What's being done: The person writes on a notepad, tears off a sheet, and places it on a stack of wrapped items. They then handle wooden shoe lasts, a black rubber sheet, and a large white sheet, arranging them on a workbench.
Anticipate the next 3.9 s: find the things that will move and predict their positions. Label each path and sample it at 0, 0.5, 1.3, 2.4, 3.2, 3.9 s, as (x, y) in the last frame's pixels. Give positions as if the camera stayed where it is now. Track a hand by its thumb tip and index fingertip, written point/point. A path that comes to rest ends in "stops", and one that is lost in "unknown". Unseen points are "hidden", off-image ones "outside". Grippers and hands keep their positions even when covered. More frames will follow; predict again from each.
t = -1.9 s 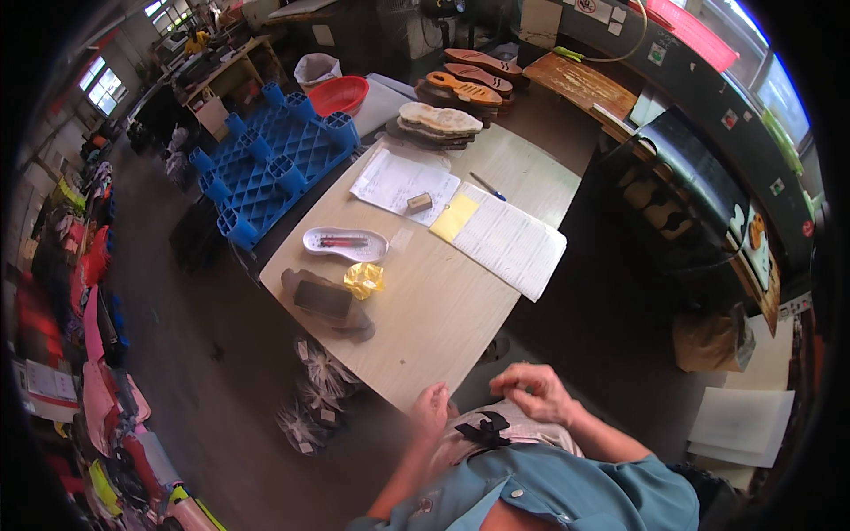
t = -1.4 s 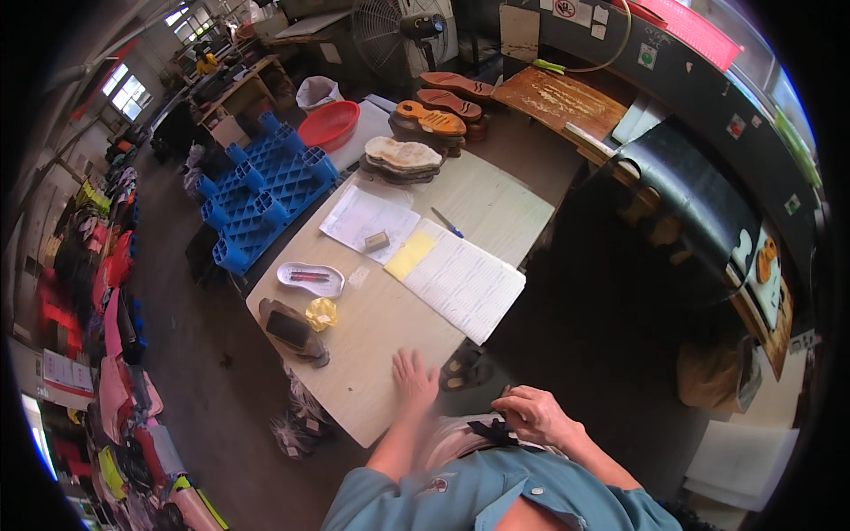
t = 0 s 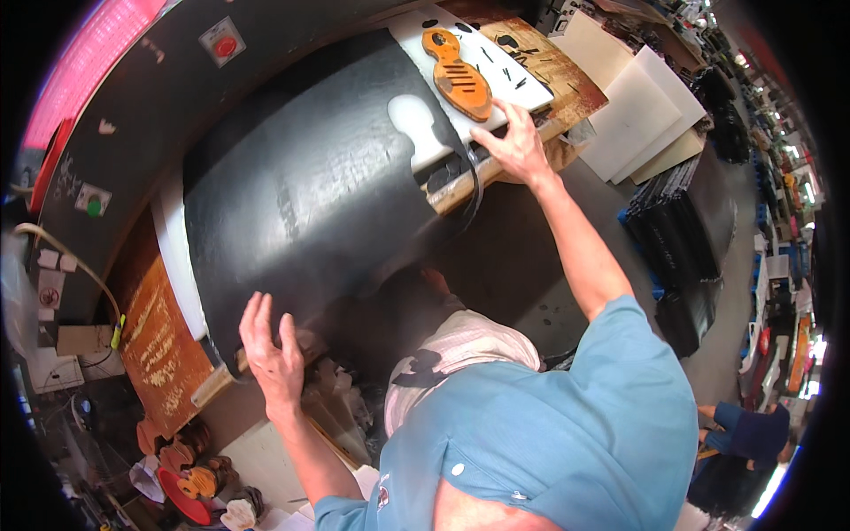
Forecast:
orange sole-shaped cutting die: (456, 74) (448, 67) (335, 155) (339, 164) (524, 39) (461, 77)
left hand: (282, 321)/(265, 298) (280, 261)/(251, 249) (323, 347)/(301, 344) (276, 403)/(267, 391) (332, 175)/(312, 155) (332, 174)/(314, 155)
right hand: (472, 134)/(493, 101) (452, 112)/(461, 72) (427, 168)/(355, 142) (516, 269)/(363, 155) (569, 22)/(518, 21) (477, 69)/(469, 58)

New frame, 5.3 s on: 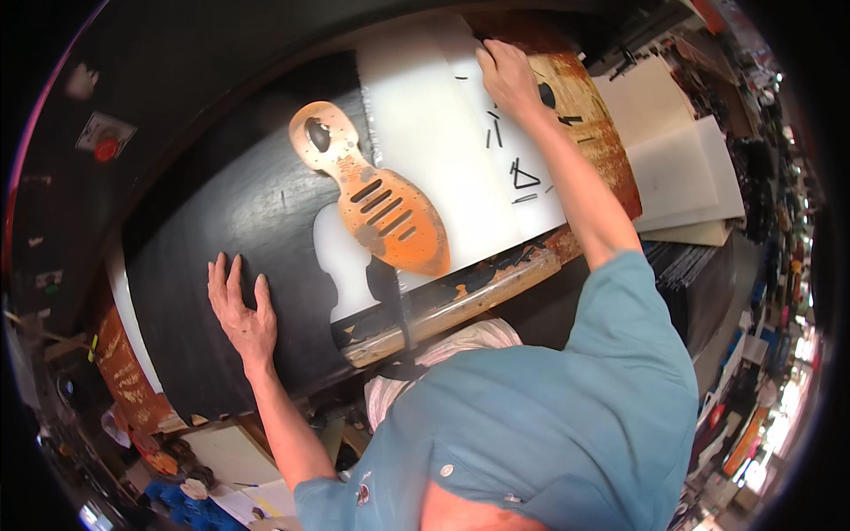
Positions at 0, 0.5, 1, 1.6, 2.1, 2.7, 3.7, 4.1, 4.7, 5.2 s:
orange sole-shaped cutting die: (368, 190) (367, 164) (374, 197) (219, 425) (192, 442) (186, 444) (142, 427) (137, 408) (135, 418) (143, 424)
left hand: (258, 281)/(239, 259) (251, 281)/(236, 264) (235, 369)/(216, 363) (247, 444)/(239, 444) (250, 430)/(242, 440) (244, 429)/(235, 441) unknown
right hand: (473, 59)/(481, 52) (394, 246)/(389, 175) (409, 303)/(389, 212) (240, 491)/(220, 439) (201, 487)/(191, 452) (187, 469)/(184, 453) (148, 452)/(142, 436) (144, 442)/(133, 423) (148, 440)/(133, 425) (155, 443)/(140, 431)

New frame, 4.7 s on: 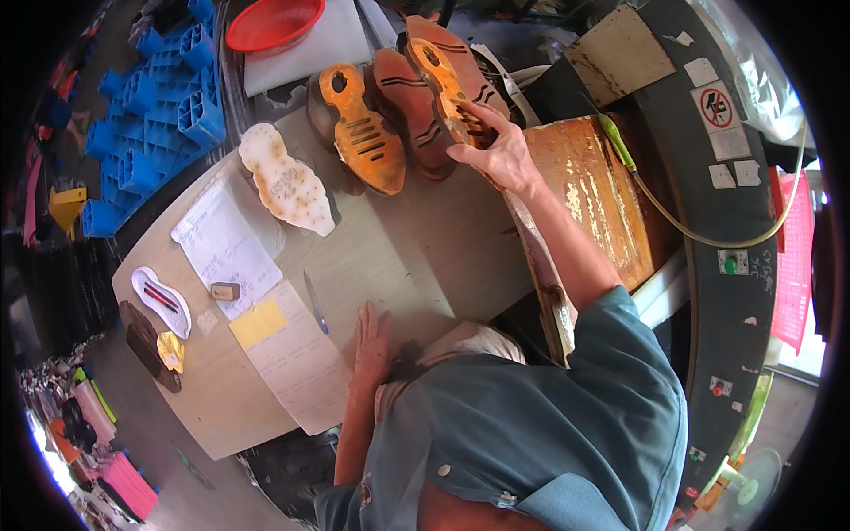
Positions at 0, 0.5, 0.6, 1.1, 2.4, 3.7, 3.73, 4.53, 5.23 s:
orange sole-shaped cutting die: (450, 96) (414, 96) (413, 96) (413, 100) (418, 101) (352, 117) (349, 116) (344, 116) (354, 132)
orange sole-shaped cutting die: (363, 129) (363, 129) (363, 129) (354, 122) (365, 120) (374, 294) (374, 291) (384, 273) (378, 283)
left hand: (396, 344)/(387, 314) (394, 347)/(387, 316) (395, 347)/(388, 316) (433, 191)/(375, 153) (401, 154)/(346, 125) (402, 341)/(377, 309) (403, 339)/(378, 307) (396, 309)/(382, 288) (377, 299)/(369, 286)
right hand: (454, 150)/(466, 108) (418, 141)/(430, 99) (416, 143)/(430, 99) (429, 145)/(439, 109) (435, 139)/(436, 108) (379, 172)/(373, 125) (377, 172)/(371, 126) (361, 169)/(363, 122) (366, 357)/(358, 347)

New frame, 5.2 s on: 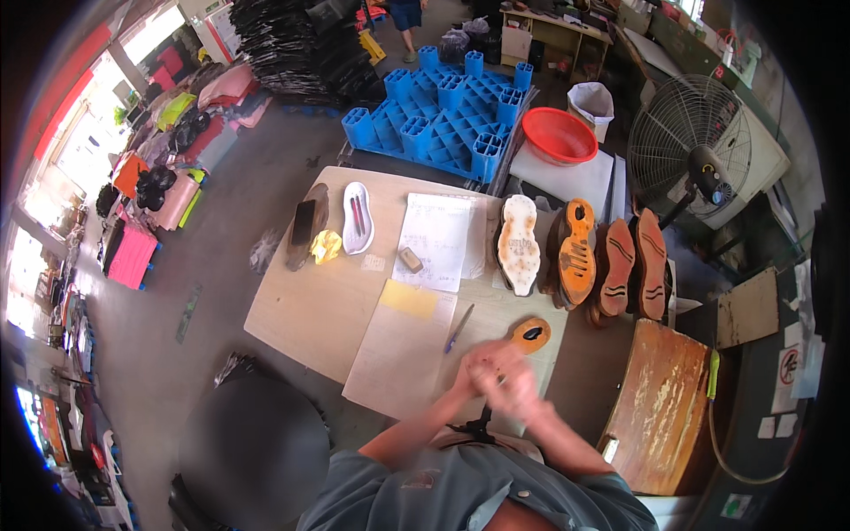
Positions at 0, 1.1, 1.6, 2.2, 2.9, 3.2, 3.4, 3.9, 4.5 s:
orange sole-shaped cutting die: (515, 349) (503, 367) (504, 366) (501, 366) (503, 373) stops
left hand: (502, 359)/(502, 349) (489, 406)/(498, 372) (484, 400)/(495, 359) (483, 395)/(489, 357) (539, 482)/(552, 476) (574, 522)/(591, 519) outside unknown
right hand: (482, 373)/(485, 363) (484, 422)/(509, 409) (470, 431)/(455, 439) (484, 479)/(488, 473) (536, 521)/(537, 516) (504, 530)/(505, 527) (475, 530)/(479, 526) outside outside

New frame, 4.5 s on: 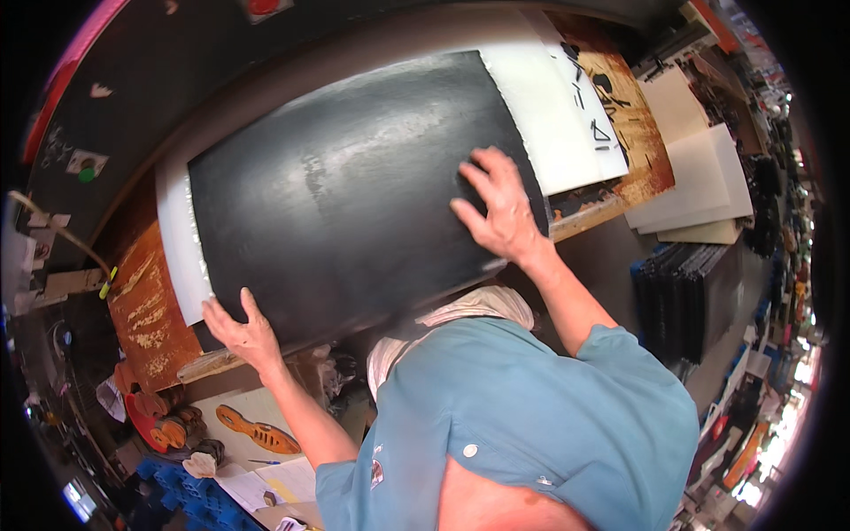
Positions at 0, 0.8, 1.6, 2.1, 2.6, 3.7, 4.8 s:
black rubber sheet: (359, 199) (350, 209) (348, 243) (383, 230) (411, 184) (409, 204) (405, 195)
left hand: (244, 293)/(209, 297) (231, 334)/(234, 324) (310, 382)/(301, 376) (387, 400)/(380, 395) (135, 275)/(121, 269) unknown
right hand: (457, 208)/(466, 167) (494, 161)/(512, 130) (338, 288)/(330, 243) (319, 384)/(304, 303) (329, 251)/(321, 211) (317, 264)/(311, 221) (539, 179)/(578, 173)

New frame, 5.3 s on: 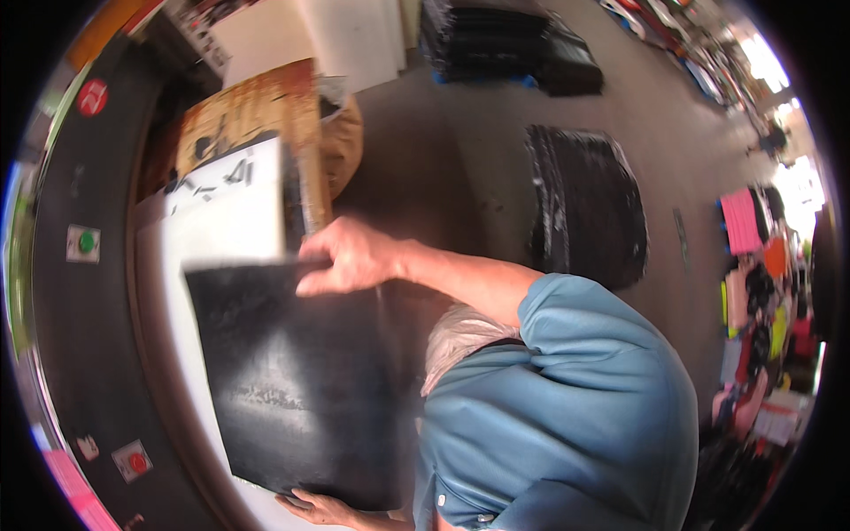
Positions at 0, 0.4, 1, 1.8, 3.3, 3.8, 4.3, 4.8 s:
black rubber sheet: (299, 378) (339, 411) (427, 282) (657, 202) hidden hidden hidden hidden
large white cutting board: (212, 239) (212, 239) (212, 239) hidden (217, 359) (198, 375) (207, 400) (232, 418)
left hand: (291, 489)/(275, 497) (300, 464)/(274, 475) (338, 355)/(318, 355) (572, 284)/(574, 282) outside outside outside outside
right hand: (311, 292)/(307, 272) (432, 369)/(424, 357) (543, 233)/(545, 232) (626, 307)/(628, 309) (250, 215)/(245, 190) (243, 204)/(247, 178) (241, 190)/(254, 165) (212, 162)/(240, 153)

